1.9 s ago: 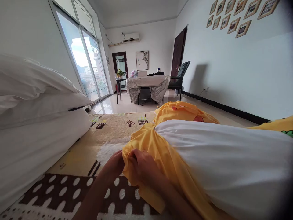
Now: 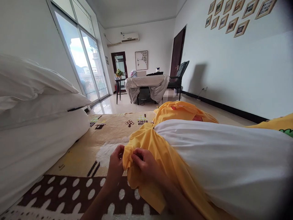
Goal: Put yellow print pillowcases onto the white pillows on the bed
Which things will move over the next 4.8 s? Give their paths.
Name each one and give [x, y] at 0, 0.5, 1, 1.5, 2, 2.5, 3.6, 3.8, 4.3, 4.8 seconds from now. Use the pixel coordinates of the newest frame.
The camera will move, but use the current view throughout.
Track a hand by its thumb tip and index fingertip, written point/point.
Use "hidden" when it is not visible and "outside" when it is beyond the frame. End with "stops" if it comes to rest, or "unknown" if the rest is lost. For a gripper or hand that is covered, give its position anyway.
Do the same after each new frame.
yellow print pillowcase: [158, 155] [158, 155] [158, 155] [158, 156] [159, 156] [158, 156] [155, 165] [155, 165] [155, 169] [156, 168]
white pillow: [228, 158] [228, 158] [228, 158] [228, 158] [228, 158] [228, 158] [228, 158] [228, 158] [238, 170] [238, 167]
left hand: [133, 156]/[129, 155] [135, 158]/[135, 156] [133, 159]/[134, 152] [130, 157]/[134, 153] [136, 154]/[133, 161] [121, 150]/[121, 159] [112, 145]/[114, 146] [114, 148]/[115, 145] [111, 152]/[115, 153] [113, 155]/[119, 153]
right hand: [131, 154]/[133, 161] [131, 154]/[134, 161] [132, 152]/[135, 160] [134, 152]/[134, 159] [134, 159]/[133, 157] [133, 156]/[132, 158] [186, 197]/[193, 187] [191, 200]/[191, 191] [205, 211]/[200, 205] [210, 212]/[201, 192]

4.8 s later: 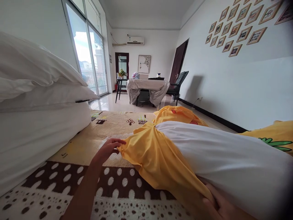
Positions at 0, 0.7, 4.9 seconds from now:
yellow print pillowcase: [159, 159] [159, 159] [155, 164]
left hand: [122, 145]/[126, 144] [122, 146]/[125, 146] [108, 140]/[112, 139]
right hand: [203, 196]/[195, 181] [203, 193]/[194, 180] [219, 212]/[210, 203]

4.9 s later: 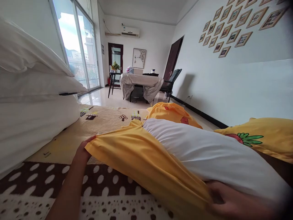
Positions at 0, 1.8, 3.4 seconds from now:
yellow print pillowcase: [146, 160] [157, 145] [152, 144]
white pillow: [213, 156] [215, 162] [226, 166]
left hand: [98, 137]/[102, 136] [98, 128]/[102, 128] [130, 148]/[132, 151]
right hand: [205, 203]/[197, 195] [169, 129]/[170, 132] [175, 166]/[165, 154]

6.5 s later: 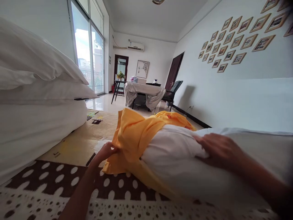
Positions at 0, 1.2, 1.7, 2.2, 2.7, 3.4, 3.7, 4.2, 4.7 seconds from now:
yellow print pillowcase: [133, 141] [137, 151] [139, 140] [139, 144] [140, 144] [139, 133] [139, 134] [140, 134] [141, 140]
white pillow: [211, 170] [193, 160] [200, 155] [202, 163] [204, 161] [208, 158] [202, 163] [215, 144] [215, 143]
left hand: [121, 150]/[119, 149] [118, 138]/[118, 136] [117, 130]/[116, 135] [106, 131]/[107, 135] [111, 132]/[109, 128] [132, 139]/[125, 143] [139, 143]/[133, 152] [144, 149]/[136, 163] [144, 159]/[141, 168]
right hand: [195, 149]/[192, 142] [147, 143]/[145, 135] [164, 120]/[165, 118] [165, 123]/[158, 115] [166, 120]/[165, 125] [169, 119]/[168, 120] [158, 133]/[164, 130] [157, 134]/[157, 112] [162, 129]/[156, 119]

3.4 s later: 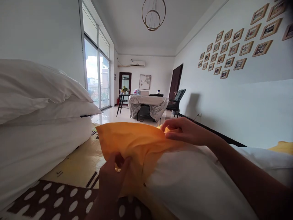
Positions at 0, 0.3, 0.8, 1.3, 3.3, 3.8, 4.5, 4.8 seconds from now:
yellow print pillowcase: [135, 152] [136, 152] [137, 152] [140, 158] [135, 181] [136, 173] [139, 176] [140, 176]
white pillow: [206, 182] [203, 188] [215, 164] [217, 162] [223, 169] stops
left hand: [129, 157]/[123, 162] [136, 162]/[130, 173] [140, 169]/[132, 187] [142, 180]/[139, 192] [100, 153]/[106, 150] [122, 160]/[118, 159] [121, 173]/[122, 179] [126, 175]/[129, 175]
right hand: [163, 136]/[164, 136] [154, 151]/[161, 148] [155, 151]/[153, 128] [161, 145]/[155, 135] [126, 151]/[128, 157] [130, 139]/[137, 149] [129, 151]/[123, 144] [130, 147]/[134, 152]

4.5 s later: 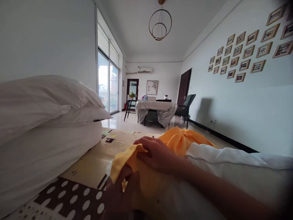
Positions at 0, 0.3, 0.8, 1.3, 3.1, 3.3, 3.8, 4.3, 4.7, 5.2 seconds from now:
yellow print pillowcase: [149, 178] [150, 178] [146, 173] [149, 191] [147, 169] [147, 166] [143, 181] [143, 184] [141, 187] [140, 189]
left hand: [133, 173]/[133, 180] [137, 176]/[140, 177] [133, 160]/[128, 146] [139, 174]/[136, 173] unknown
right hand: [140, 154]/[134, 148] [140, 150]/[144, 155] [152, 145]/[155, 154] [136, 164]/[140, 168] [164, 197]/[163, 200] [153, 187]/[155, 191] [137, 155]/[139, 161] [136, 155]/[139, 163] [140, 163]/[138, 163] [135, 162]/[135, 163]

